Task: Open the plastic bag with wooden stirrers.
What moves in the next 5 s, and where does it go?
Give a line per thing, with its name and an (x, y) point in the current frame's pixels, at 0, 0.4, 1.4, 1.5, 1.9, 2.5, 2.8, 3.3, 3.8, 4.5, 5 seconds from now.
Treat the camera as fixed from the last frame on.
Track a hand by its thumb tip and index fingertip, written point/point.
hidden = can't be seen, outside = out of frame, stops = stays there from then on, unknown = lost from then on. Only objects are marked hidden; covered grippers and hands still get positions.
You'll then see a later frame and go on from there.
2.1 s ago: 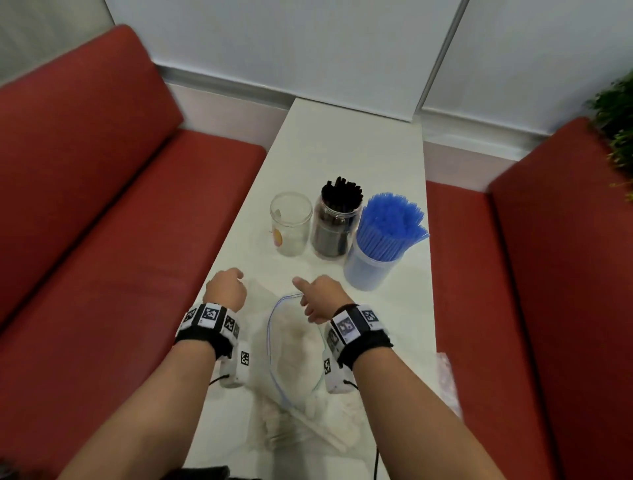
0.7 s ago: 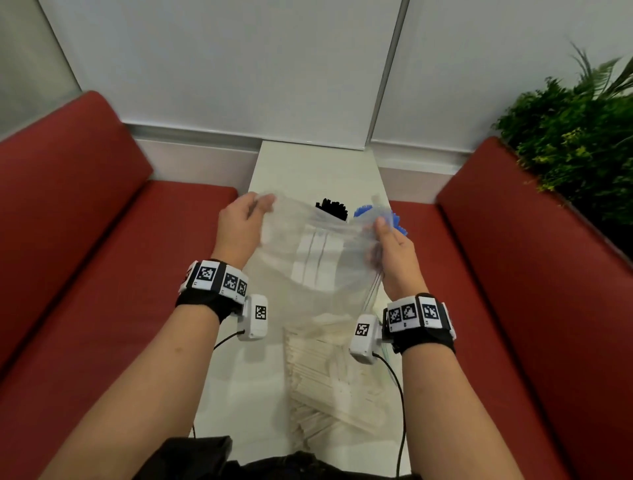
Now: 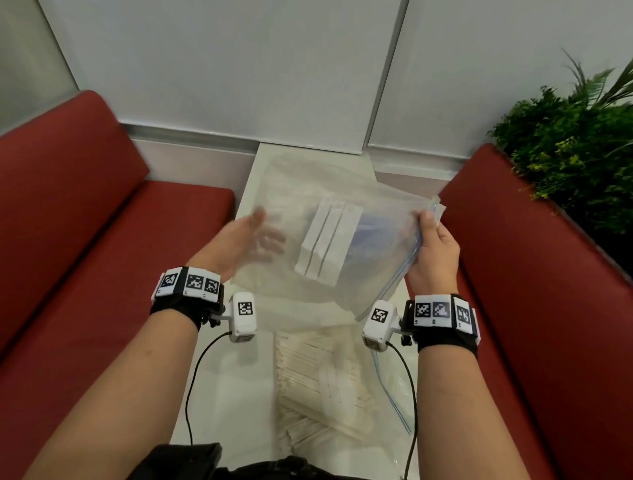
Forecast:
empty clear zip bag: (331, 242) (304, 235) (327, 244) (331, 253) (332, 241) (337, 259) (314, 274) (356, 246) (454, 294) (435, 372) (409, 380)
zip bag of wooden stirrers: (328, 388) (328, 388) (328, 388) (328, 388) (328, 388) (328, 388) (328, 388) (328, 388) (328, 388) (326, 366) (313, 359)
left hand: (266, 209)/(282, 220) (259, 192)/(267, 200) (329, 246)/(338, 236) (327, 253)/(338, 245) (236, 142)/(265, 150) (274, 233)/(280, 227) (260, 232)/(276, 235) (311, 166)/(320, 162) (419, 272)/(420, 271) (378, 387)/(380, 390) (340, 353)/(347, 366)
right hand: (425, 214)/(410, 215) (342, 263)/(338, 266) (347, 263)/(368, 209) (349, 262)/(349, 222) (386, 236)/(382, 235) (390, 262)/(390, 256) (410, 274)/(393, 259) (367, 250)/(368, 249) (471, 288)/(468, 291) (400, 379)/(406, 356) (362, 386)/(379, 355)

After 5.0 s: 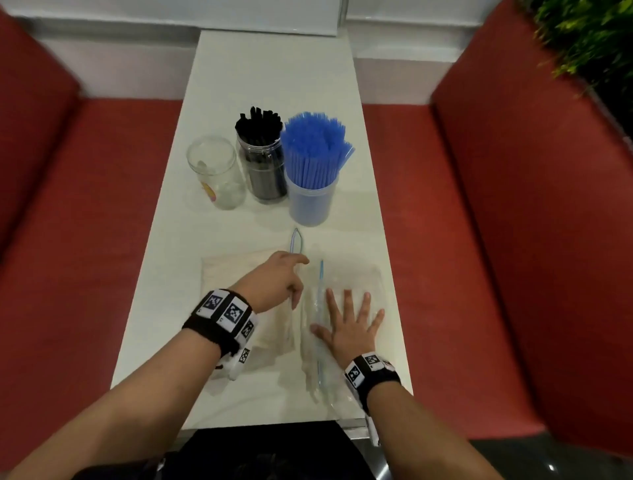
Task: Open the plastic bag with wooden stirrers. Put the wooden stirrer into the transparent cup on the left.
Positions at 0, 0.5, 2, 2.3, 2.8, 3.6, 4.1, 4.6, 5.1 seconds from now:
empty clear zip bag: (351, 322) (314, 298) stops
zip bag of wooden stirrers: (252, 302) (237, 303) (195, 288) (171, 265) (183, 270) (188, 259) (202, 249) (191, 261) (213, 260)
left hand: (282, 293)/(288, 307) (260, 312)/(278, 307) (194, 267)/(215, 268) (162, 187)/(154, 179) (185, 234)/(192, 244) (194, 217)/(209, 220) (179, 234)/(190, 219) (175, 201)/(203, 225) (192, 289)/(201, 294)
right hand: (315, 321)/(335, 288) (287, 281)/(293, 296) (225, 278)/(212, 260) (197, 226)/(191, 232) (194, 256)/(183, 242) (218, 210)/(210, 220) (252, 241)/(260, 238) (221, 214)/(219, 226) (259, 249)/(264, 234)

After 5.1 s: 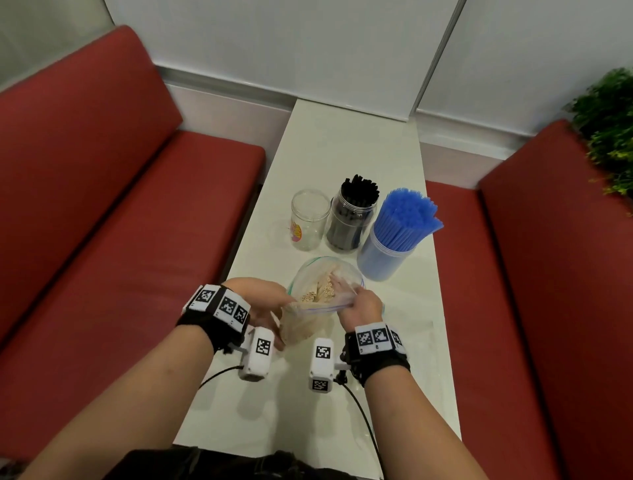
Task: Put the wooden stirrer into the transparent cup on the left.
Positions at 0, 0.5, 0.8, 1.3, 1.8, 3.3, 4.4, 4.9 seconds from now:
zip bag of wooden stirrers: (318, 297) (302, 298) (301, 311) (302, 326) (303, 305) (305, 316) (298, 324) (296, 314)
left hand: (298, 319)/(299, 324) (285, 281)/(297, 288) (294, 273)/(300, 289) (287, 290)/(281, 303) (280, 283)/(286, 287) (283, 291)/(290, 298) (288, 298)/(292, 300) (279, 300)/(291, 296)
right hand: (349, 294)/(349, 282) (326, 298)/(314, 289) (320, 293)/(324, 303) (334, 311)/(323, 298) (328, 293)/(321, 310) (291, 330)/(320, 280) (290, 333)/(305, 305) (301, 317)/(312, 298)

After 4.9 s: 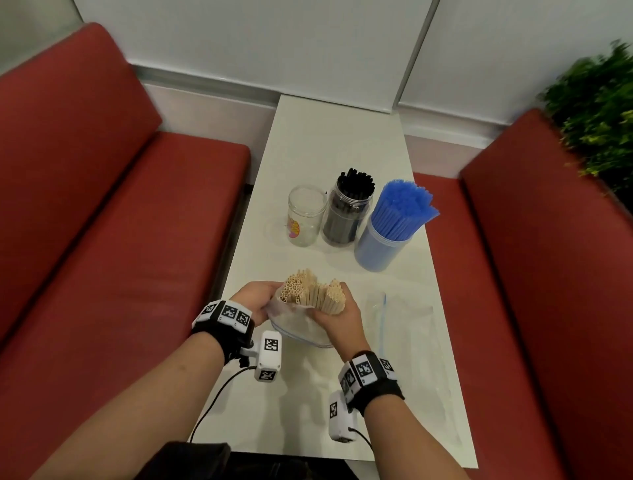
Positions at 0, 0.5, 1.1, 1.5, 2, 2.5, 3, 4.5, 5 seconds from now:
zip bag of wooden stirrers: (304, 309) (304, 306) (310, 305) (315, 300) (318, 317) (318, 325) (323, 325) (328, 302) (338, 318)
bunch of wooden stirrers: hidden hidden hidden (360, 289) (351, 301) (347, 297) (365, 291) (358, 287) (382, 296)
left hand: (286, 296)/(296, 291) (288, 289)/(295, 289) (294, 292)/(301, 291) (291, 287)/(295, 285) (296, 314)/(302, 297) (295, 321)/(297, 300) (301, 315)/(295, 307) (300, 293)/(305, 283) (308, 307)/(317, 297)
right hand: (310, 311)/(319, 292) (307, 303)/(321, 289) (330, 292)/(328, 280) (343, 281)/(346, 285) (345, 300)/(340, 300) (337, 292)/(334, 292) (358, 283)/(350, 289) (351, 288)/(346, 283) (368, 294)/(366, 284)

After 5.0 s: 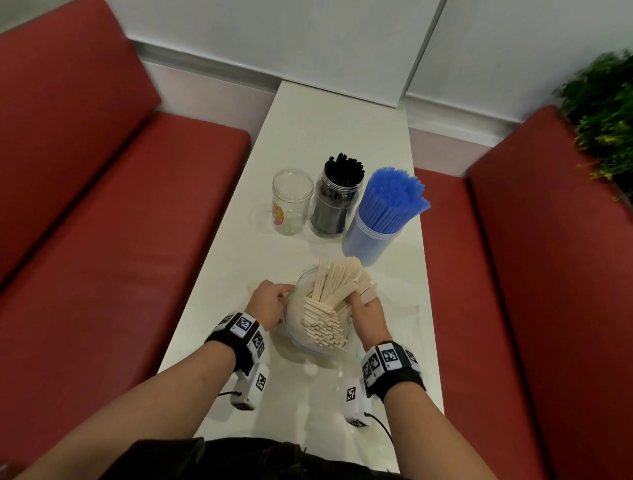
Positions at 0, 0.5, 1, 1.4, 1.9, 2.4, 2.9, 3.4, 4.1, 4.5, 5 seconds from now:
zip bag of wooden stirrers: (318, 312) (314, 317) (293, 325) (292, 324) (287, 339) (287, 339) (287, 339) (264, 312) (276, 305) (285, 318) (285, 318)
bunch of wooden stirrers: (363, 292) (373, 290) (333, 297) (350, 285) (327, 174) (299, 171) (296, 151) (289, 186) stops
bunch of wooden stirrers: hidden hidden hidden hidden hidden hidden hidden hidden (332, 309) (320, 277) (314, 228)
left hand: (283, 298)/(295, 289) (279, 292)/(291, 288) (287, 289)/(291, 280) (284, 283)/(285, 276) (305, 215)/(329, 237) (300, 220)/(293, 221) (267, 229)/(275, 234) (326, 289)/(322, 291) (329, 289)/(325, 289) (330, 245)/(322, 239) (354, 206)/(337, 231)
right hand: (348, 288)/(346, 277) (372, 277)/(361, 287) (328, 285)/(321, 293) (355, 267)/(342, 275) (322, 141)/(326, 162) (277, 160)/(296, 180) (278, 141)/(287, 157) (298, 158)/(304, 158) (373, 255)/(365, 257) (313, 278)/(322, 259) (285, 272)/(293, 268)

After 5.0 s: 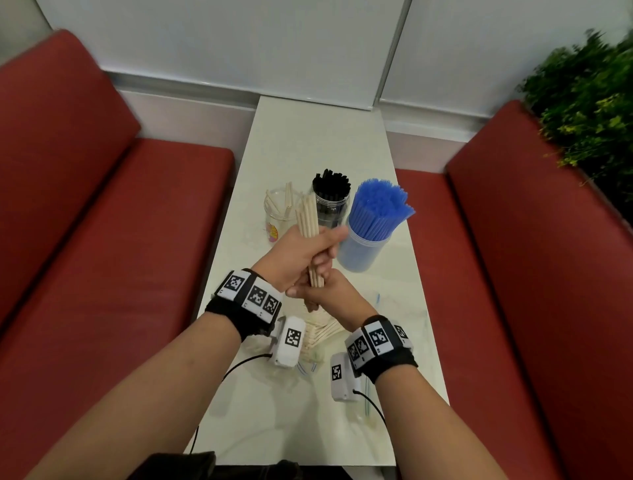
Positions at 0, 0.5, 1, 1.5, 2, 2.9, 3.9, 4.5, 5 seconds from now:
bunch of wooden stirrers: (312, 247) (307, 215) (300, 221) (284, 195) (276, 179) (288, 211) stops
bunch of wooden stirrers: hidden hidden hidden hidden hidden (336, 318) (311, 246) (336, 240) (351, 258)
left hand: (347, 227)/(334, 250) (341, 217)/(321, 235) (332, 234)/(322, 247) (301, 208)/(294, 206) (291, 179)/(285, 187) (319, 290)/(330, 273) (337, 227)/(323, 245) (374, 240)/(354, 248) (371, 279)/(351, 276)
right hand: (289, 291)/(296, 286) (288, 269)/(297, 267) (288, 260)/(292, 257) (305, 313)/(305, 302) (310, 322)/(307, 306) (320, 313)/(322, 314) (348, 267)/(340, 275) (333, 248)/(311, 248) (351, 209)/(336, 221)

